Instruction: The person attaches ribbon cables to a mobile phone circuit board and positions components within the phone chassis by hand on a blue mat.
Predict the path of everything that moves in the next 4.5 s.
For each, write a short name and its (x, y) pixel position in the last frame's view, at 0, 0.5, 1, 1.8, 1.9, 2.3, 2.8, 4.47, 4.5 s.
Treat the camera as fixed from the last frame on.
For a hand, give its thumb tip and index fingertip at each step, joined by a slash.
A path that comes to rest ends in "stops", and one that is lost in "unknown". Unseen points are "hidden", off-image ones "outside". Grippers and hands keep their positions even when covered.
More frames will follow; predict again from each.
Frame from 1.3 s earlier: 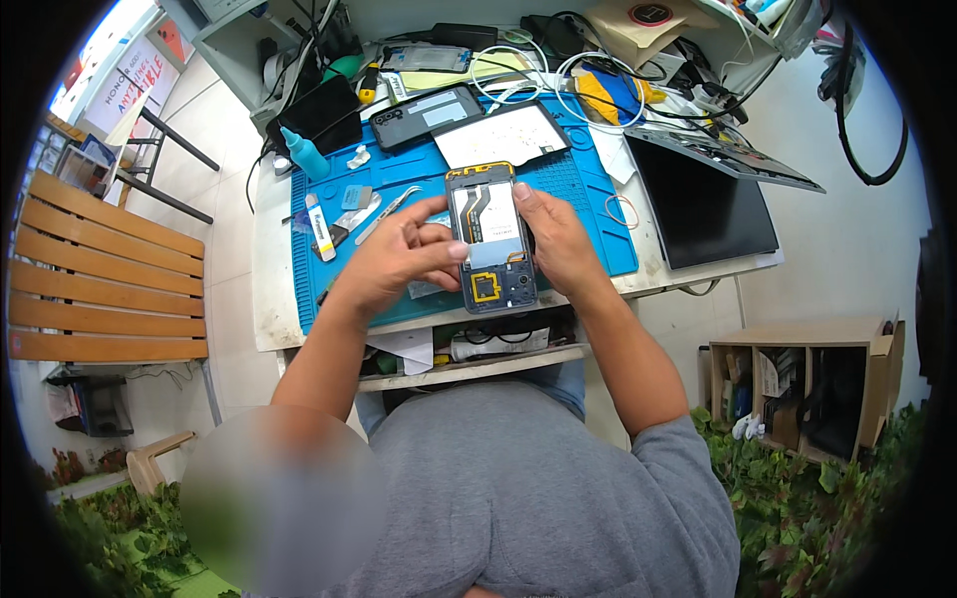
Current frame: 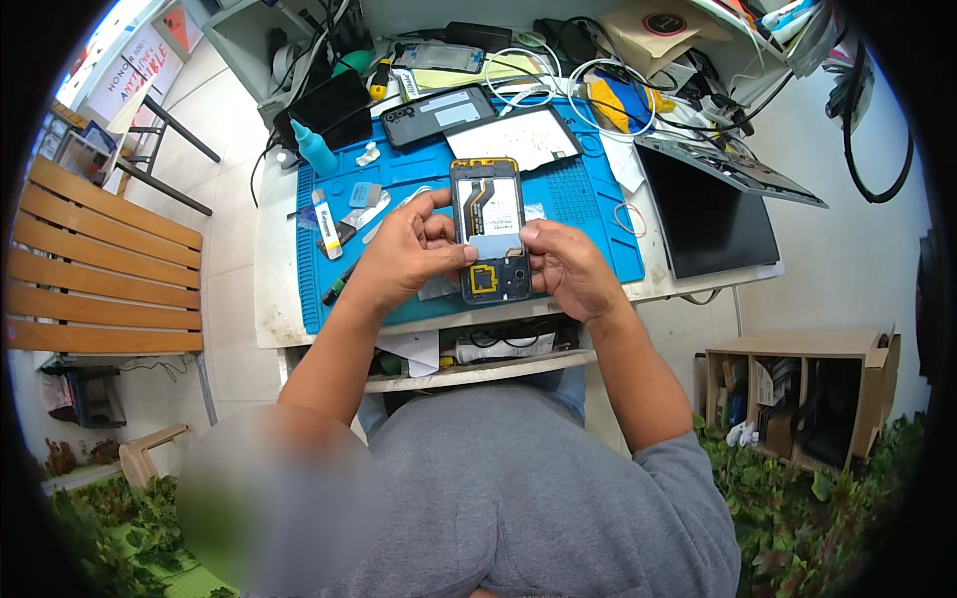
smartphone with back cover removed: (489, 230) (486, 243) (480, 249) (478, 233) (478, 230) (485, 230) (479, 236) (480, 261) (481, 261)
left hand: (473, 254)/(465, 200) (461, 228)/(467, 219) (456, 226)/(472, 220) (414, 203)/(439, 214) (422, 212)/(440, 212) (434, 234)/(443, 216) (455, 240)/(450, 214) (417, 292)/(413, 289) (418, 295)/(413, 290)
right hand: (517, 235)/(502, 237) (517, 234)/(504, 253) (532, 219)/(515, 235) (537, 233)/(537, 218) (537, 231)/(537, 217) (530, 234)/(527, 212) (504, 237)/(501, 218) (536, 306)/(541, 280) (535, 309)/(540, 277)

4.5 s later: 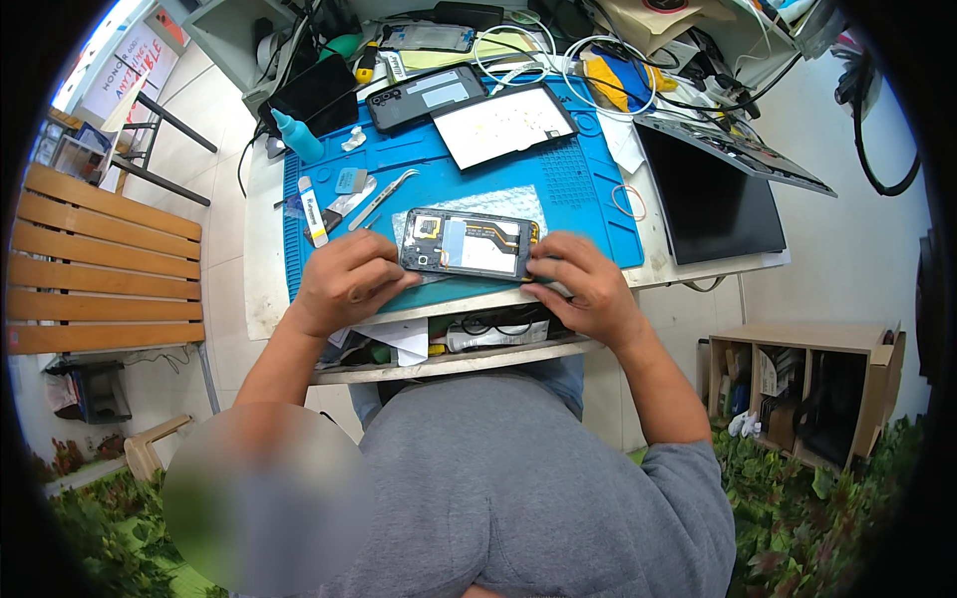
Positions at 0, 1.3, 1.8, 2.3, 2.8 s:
smartphone with back cover removed: (470, 245) (467, 245) (471, 246) (471, 225) (484, 205)
left hand: (406, 282)/(399, 276) (497, 308)/(505, 271) (424, 260)/(414, 187) (405, 237)/(406, 206) (417, 209)/(407, 196)
right hand: (528, 294)/(531, 261) (517, 290)/(529, 212) (518, 291)/(531, 217) (534, 241)/(541, 222) (544, 195)/(544, 188)

